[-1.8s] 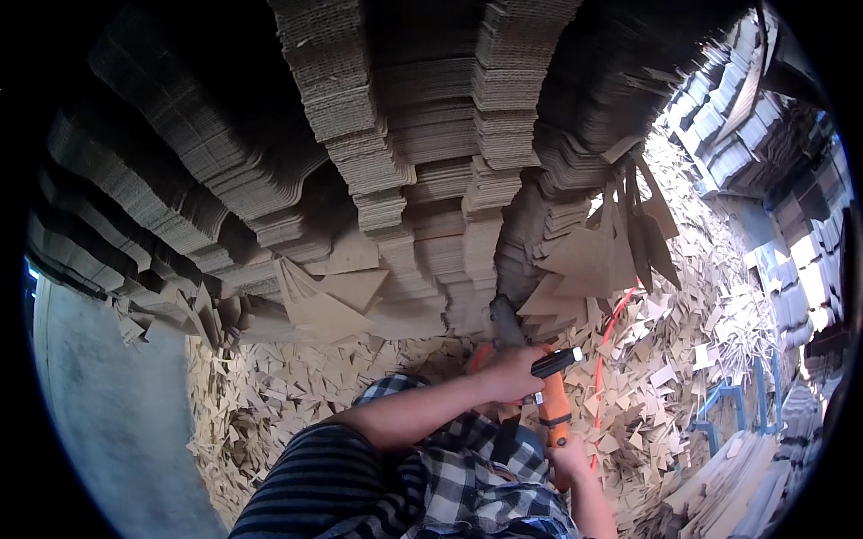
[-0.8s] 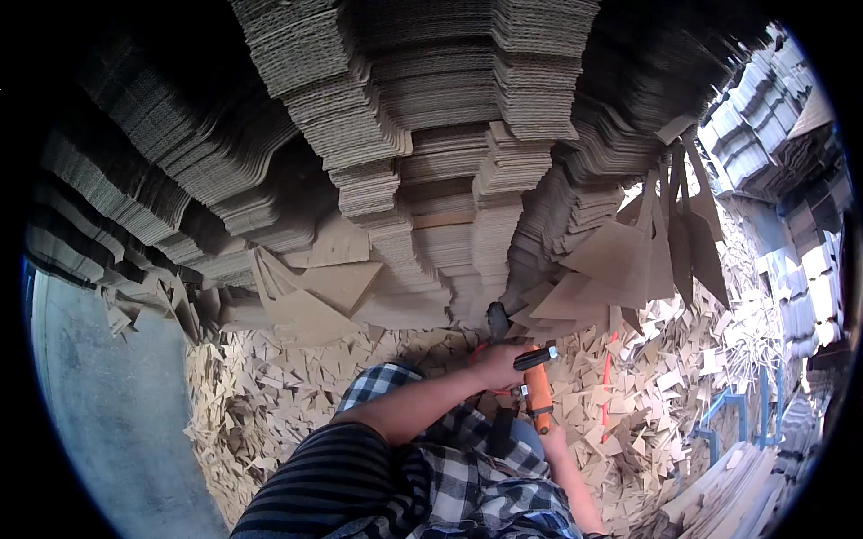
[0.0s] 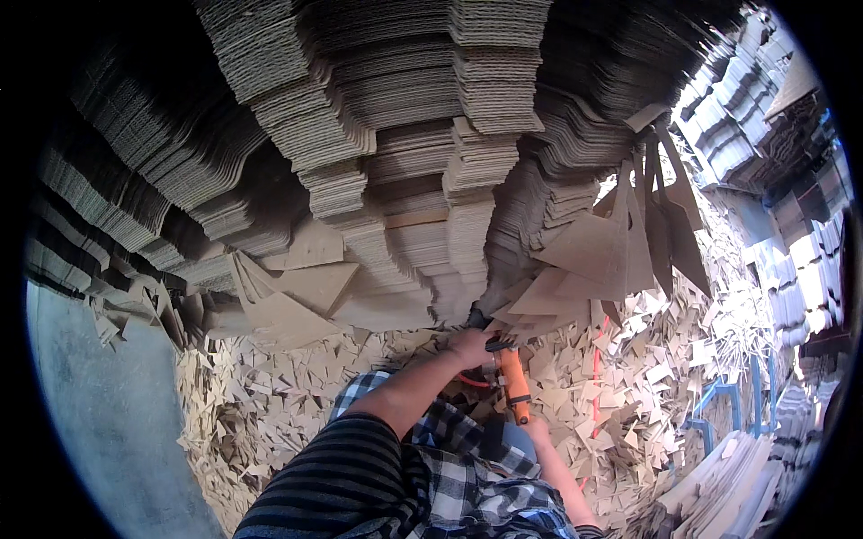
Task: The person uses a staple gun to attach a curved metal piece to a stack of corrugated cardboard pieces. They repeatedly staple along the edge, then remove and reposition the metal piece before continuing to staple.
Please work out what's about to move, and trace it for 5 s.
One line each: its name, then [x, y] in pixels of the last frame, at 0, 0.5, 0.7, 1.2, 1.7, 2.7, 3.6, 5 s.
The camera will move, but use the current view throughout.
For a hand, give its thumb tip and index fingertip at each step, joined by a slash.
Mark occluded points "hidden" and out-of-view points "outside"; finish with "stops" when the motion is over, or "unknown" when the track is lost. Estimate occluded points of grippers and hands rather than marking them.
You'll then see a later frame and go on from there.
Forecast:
orange pneumatic cardboard stripping tool: [508, 364] [501, 368] [507, 378] [522, 431] outside [519, 527] [455, 531] [363, 440]
left hand: [500, 358]/[497, 336] [478, 347]/[473, 332] [487, 366]/[479, 349] [526, 449]/[516, 433] unknown
right hand: [513, 425]/[522, 425] [509, 426]/[512, 429] [518, 440]/[524, 441] [521, 513]/[524, 511] outside outside outside outside

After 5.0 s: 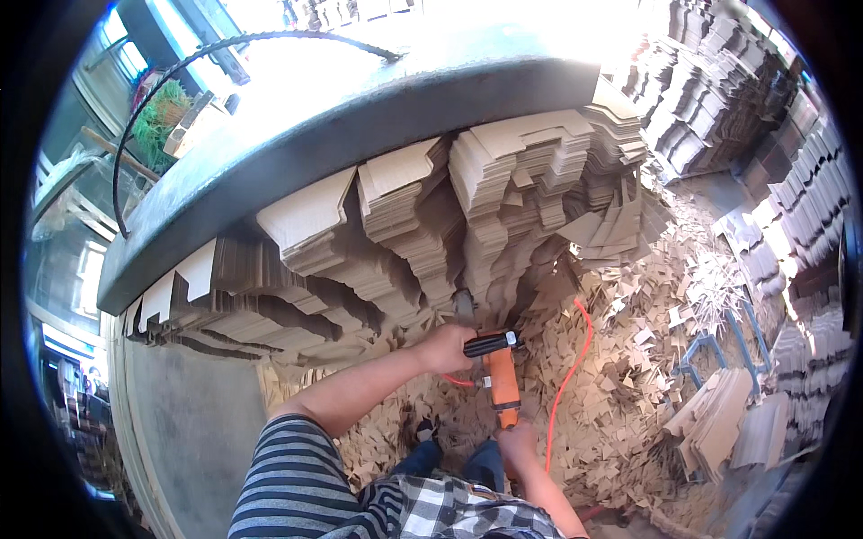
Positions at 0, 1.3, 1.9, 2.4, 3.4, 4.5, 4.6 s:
right hand: [500, 433]/[508, 429] [497, 428]/[509, 425] [500, 427]/[511, 424] [501, 419]/[510, 417] [503, 416]/[511, 413] [500, 404]/[507, 399] [501, 405]/[507, 400]

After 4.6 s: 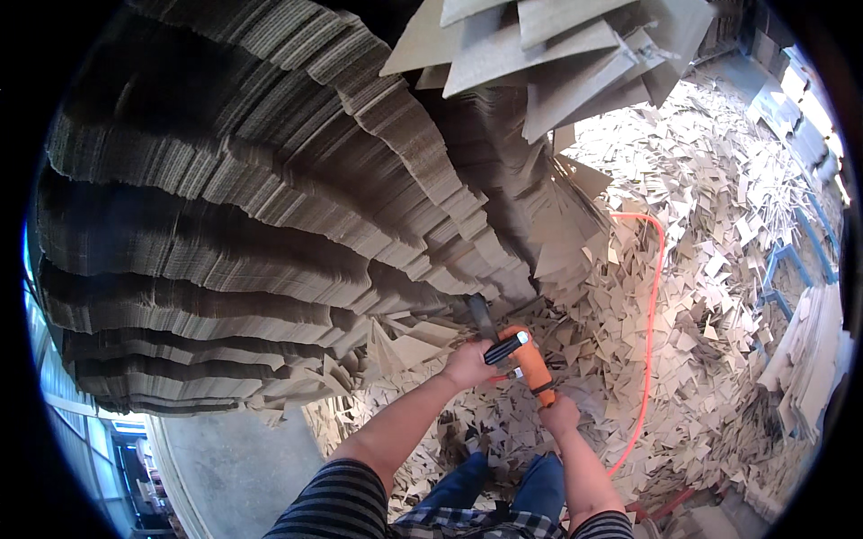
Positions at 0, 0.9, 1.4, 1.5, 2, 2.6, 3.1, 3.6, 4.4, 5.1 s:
orange pneumatic cardboard stripping tool: [519, 349] [524, 349] [528, 348] [528, 348] [526, 344] [531, 358] [514, 442] [463, 432] [450, 416] [453, 413]
left hand: [493, 366]/[489, 358] [505, 365]/[504, 352] [509, 362]/[505, 350] [509, 359]/[504, 349] [506, 347]/[504, 336] [507, 362]/[504, 352] [490, 490]/[481, 469] [402, 509]/[392, 484] [399, 478]/[396, 449] [406, 471]/[401, 446]
right hand: [543, 409]/[552, 399] [544, 402]/[553, 392] [547, 396]/[555, 391] [548, 395]/[555, 389] [547, 389]/[553, 387] [548, 406]/[556, 408] [537, 501]/[546, 494] [515, 492]/[523, 486] [499, 483]/[506, 473] [503, 480]/[510, 472]

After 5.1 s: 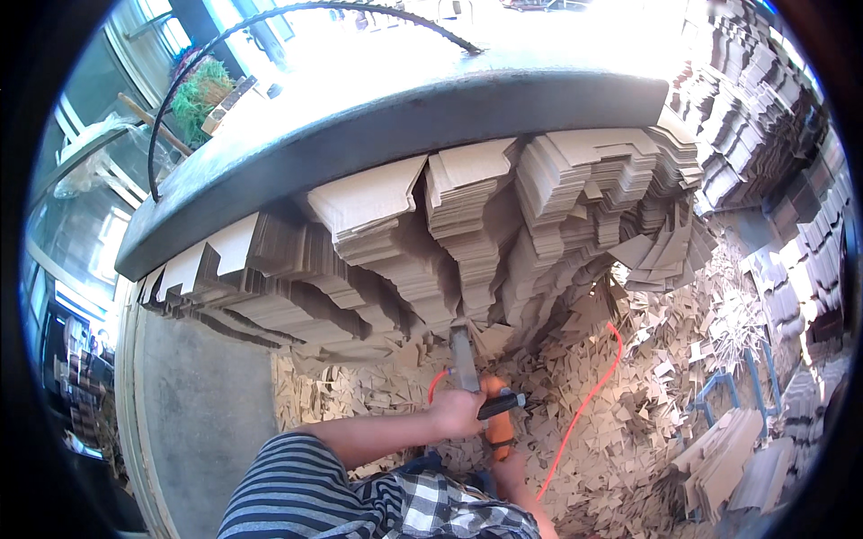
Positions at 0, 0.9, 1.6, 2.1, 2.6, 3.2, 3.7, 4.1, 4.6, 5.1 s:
left hand: [478, 422]/[476, 406] [477, 415]/[475, 397] [477, 410]/[472, 394] [481, 411]/[475, 396] [487, 416]/[478, 401] [486, 408]/[479, 393] [493, 403]/[485, 392] stops
right hand: [493, 459]/[498, 456] [494, 451]/[495, 448] [493, 448]/[501, 446] [493, 446]/[501, 446] [497, 448]/[506, 445] [499, 442]/[508, 439] [503, 434]/[509, 430] stops

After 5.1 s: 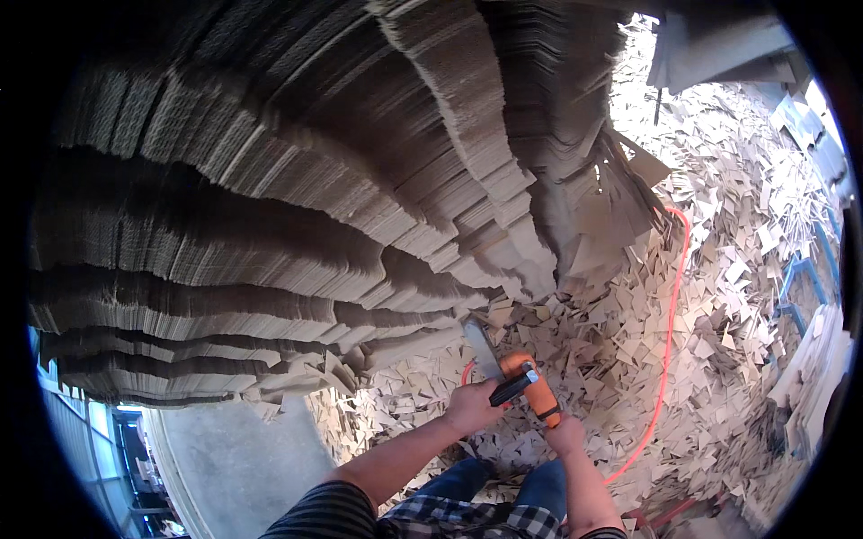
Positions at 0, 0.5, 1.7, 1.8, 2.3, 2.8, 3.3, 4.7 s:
left hand: [505, 408]/[498, 392] [501, 404]/[496, 386] [506, 414]/[503, 395] [504, 414]/[502, 395] [503, 402]/[500, 384] [501, 406]/[498, 391] [499, 395]/[494, 382] [504, 384]/[497, 369]
right hand: [548, 429]/[557, 422] [549, 418]/[558, 410] [551, 425]/[559, 418] [548, 425]/[556, 417] [545, 417]/[553, 409] [545, 418]/[553, 412] [542, 414]/[549, 408] [545, 407]/[549, 402]

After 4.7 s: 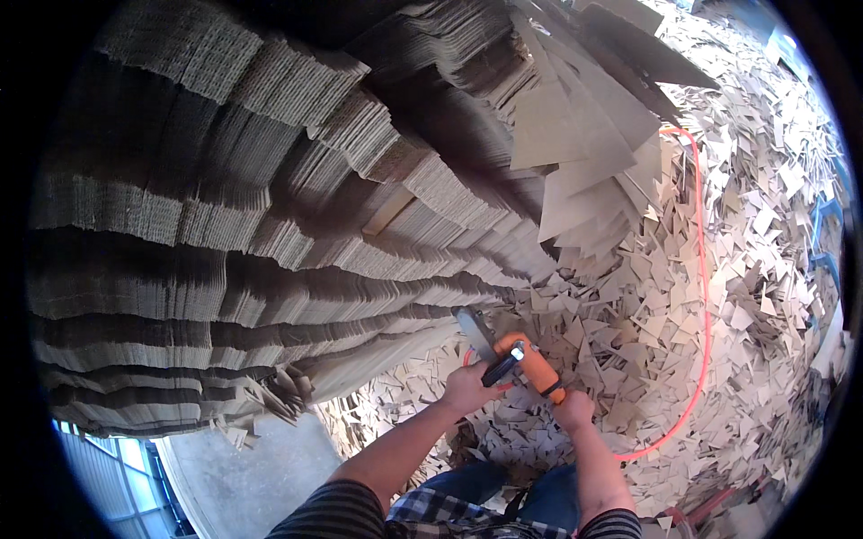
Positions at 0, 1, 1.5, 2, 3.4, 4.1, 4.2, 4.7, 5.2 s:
orange pneumatic cardboard stripping tool: [515, 353] [526, 356] [521, 346] [527, 348] [526, 341] [525, 345] [534, 356] [530, 386] [525, 354]
left hand: [500, 390]/[490, 372] [510, 391]/[502, 375] [500, 375]/[491, 360] [501, 372]/[494, 357] [499, 362]/[494, 346] [495, 364]/[489, 354] [504, 374]/[500, 362] [497, 408]/[495, 392] [497, 374]/[492, 360]
right hand: [559, 406]/[565, 400] [572, 409]/[578, 403] [566, 398]/[571, 393] [568, 400]/[576, 397] [569, 388]/[573, 387] [570, 393]/[575, 389] [576, 403]/[583, 398] [566, 447]/[575, 442] [562, 406]/[570, 405]

